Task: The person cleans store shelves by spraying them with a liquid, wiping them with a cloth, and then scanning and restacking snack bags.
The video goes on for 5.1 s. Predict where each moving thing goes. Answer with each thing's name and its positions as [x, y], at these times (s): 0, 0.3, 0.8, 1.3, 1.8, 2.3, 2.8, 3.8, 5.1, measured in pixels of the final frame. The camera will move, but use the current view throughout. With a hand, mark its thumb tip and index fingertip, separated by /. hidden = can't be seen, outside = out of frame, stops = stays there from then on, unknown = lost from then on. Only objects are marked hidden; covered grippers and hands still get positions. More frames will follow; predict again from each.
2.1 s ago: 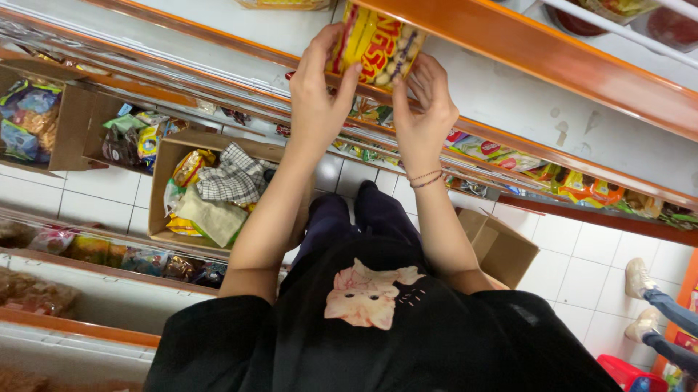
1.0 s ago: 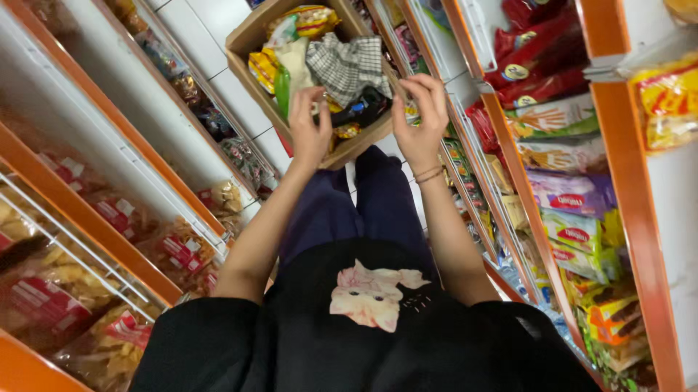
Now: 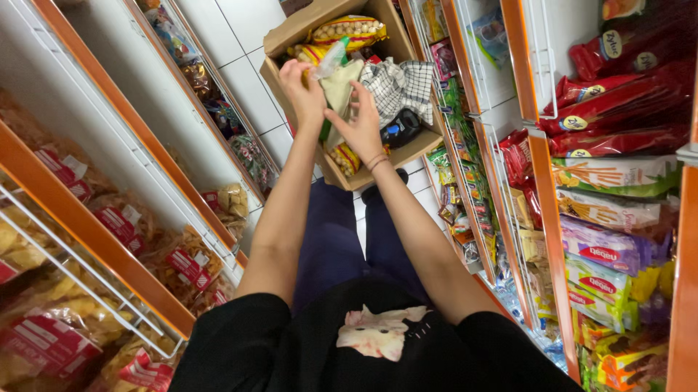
yellow Gangsar peanut snack bag: [310, 53] [312, 55] [333, 71] [431, 84] [412, 106] [439, 99] [478, 106] [550, 122] [525, 85]
pale green cloth: [341, 87] [349, 88] [376, 119] [465, 83] [439, 96] [446, 74] [407, 156] [523, 83] [389, 129]
green spray bottle: [328, 93] [329, 103] [416, 145] stops
left hand: [310, 72]/[308, 68] [308, 77]/[307, 75] [311, 78]/[315, 79] [397, 107]/[399, 106] [403, 130]/[422, 109] [376, 97]/[368, 59] [402, 97]/[436, 97] [503, 142]/[540, 99] [355, 121]/[373, 92]
right hand: [328, 113]/[348, 82] [348, 107]/[353, 83] [388, 126]/[387, 103] [453, 112]/[452, 80] [411, 121]/[415, 99] [429, 112]/[447, 92] [508, 114]/[488, 84] [523, 109]/[504, 80] [609, 71]/[559, 25]

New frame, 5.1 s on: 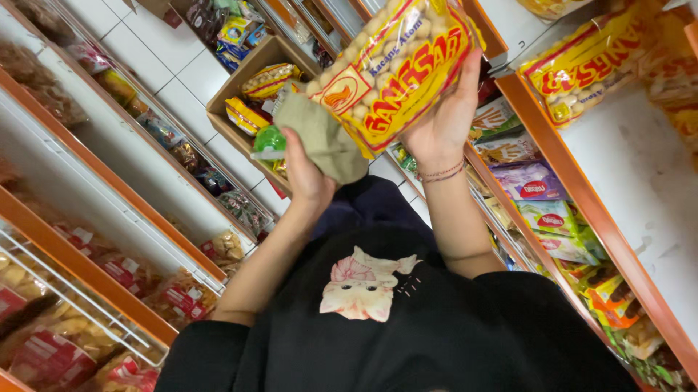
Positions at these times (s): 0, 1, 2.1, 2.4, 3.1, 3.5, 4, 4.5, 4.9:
yellow Gangsar peanut snack bag: [395, 71] [386, 93] [374, 156] [391, 72] [440, 141] [431, 151] [432, 163] [423, 141] [414, 121]
pale green cloth: [322, 136] [279, 146] hidden [320, 138] [280, 51] [273, 77] stops
checkered cloth: [307, 81] [307, 81] [307, 81] [307, 81] [307, 81] [307, 81] [345, 87] [362, 103] [276, 87]
left hand: [286, 132]/[305, 107] [287, 159]/[292, 125] [365, 122]/[371, 78] [366, 170]/[389, 155] [297, 74]/[296, 54] [341, 98]/[343, 86] [337, 109]/[337, 103] [392, 191]/[421, 141] [384, 175]/[379, 122]
right hand: [480, 53]/[430, 24] [414, 60]/[387, 51] [393, 81]/[373, 62] [452, 51]/[410, 36] [500, 112]/[464, 93] [485, 125]/[454, 109] [481, 139]/[452, 123] [431, 124]/[408, 102] [410, 106]/[383, 91]

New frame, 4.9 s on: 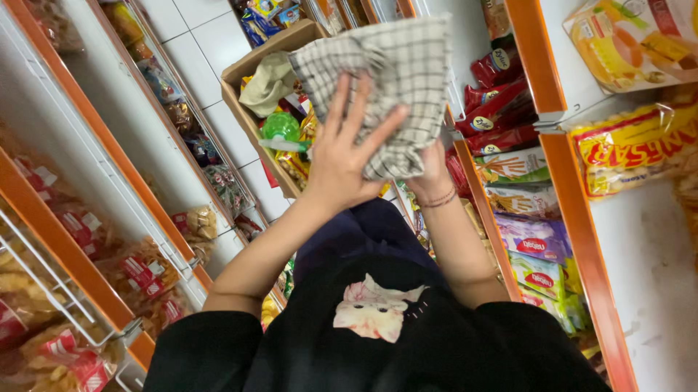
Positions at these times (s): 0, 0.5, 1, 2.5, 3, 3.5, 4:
yellow Gangsar peanut snack bag: [422, 122] [414, 88] [414, 89] [439, 107] [408, 123] [369, 122] [396, 131]
checkered cloth: [376, 93] [333, 147] [368, 131] [330, 84] [317, 81] [303, 81] [303, 81]
left hand: [388, 174]/[393, 120] [328, 148]/[321, 126] [379, 162]/[357, 137] [315, 126]/[321, 98] [335, 85]/[316, 41] [332, 139]/[354, 93] [363, 131]/[373, 108]
right hand: [422, 106]/[395, 86] [490, 83]/[453, 49] [433, 101]/[440, 53] [502, 99]/[467, 71] [437, 120]/[417, 112] [353, 193]/[348, 146] [388, 143]/[394, 123]

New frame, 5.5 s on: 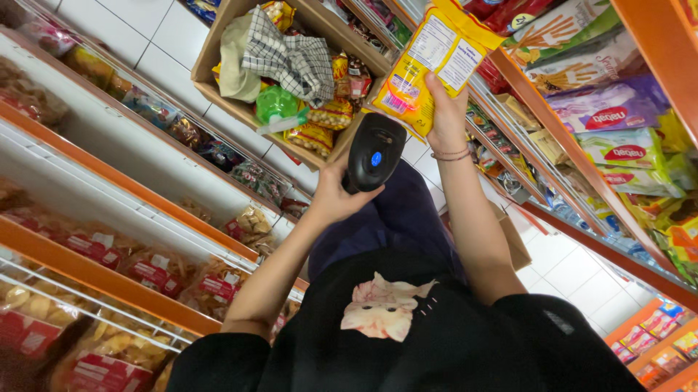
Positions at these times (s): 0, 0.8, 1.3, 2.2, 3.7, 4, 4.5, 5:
yellow Gangsar peanut snack bag: [434, 65] [450, 94] [447, 114] [659, 124] outside outside [690, 24] [694, 21]
black barcode scanner: [374, 152] [345, 70] [363, 105] stops
left hand: [378, 186]/[373, 153] [345, 103]/[327, 76] [429, 159]/[426, 121] [581, 191]/[679, 72] [652, 43]/outside [640, 28]/outside [631, 25]/outside [608, 29]/[655, 9]
right hand: [428, 75]/[436, 55] [436, 102]/[460, 86] [449, 144]/[474, 112] [589, 182]/[675, 131] [676, 75]/outside [675, 87]/outside [656, 90]/outside [662, 89]/outside

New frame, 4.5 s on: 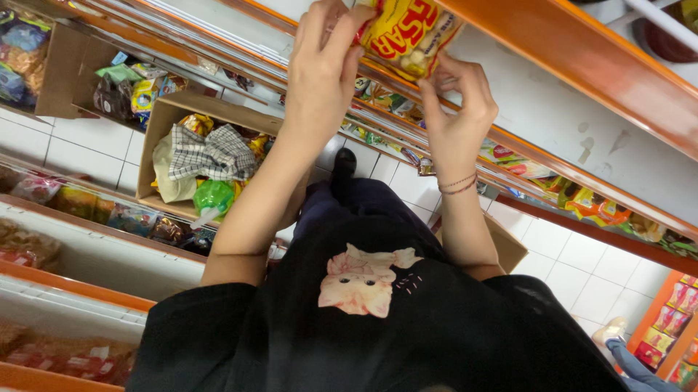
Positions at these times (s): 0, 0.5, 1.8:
yellow Gangsar peanut snack bag: [407, 33] [411, 29] [516, 87]
left hand: [353, 48]/[361, 13] [343, 53]/[352, 36] [244, 132]/[238, 121]
right hand: [425, 83]/[440, 60] [427, 81]/[444, 63] [264, 156]/[256, 145]

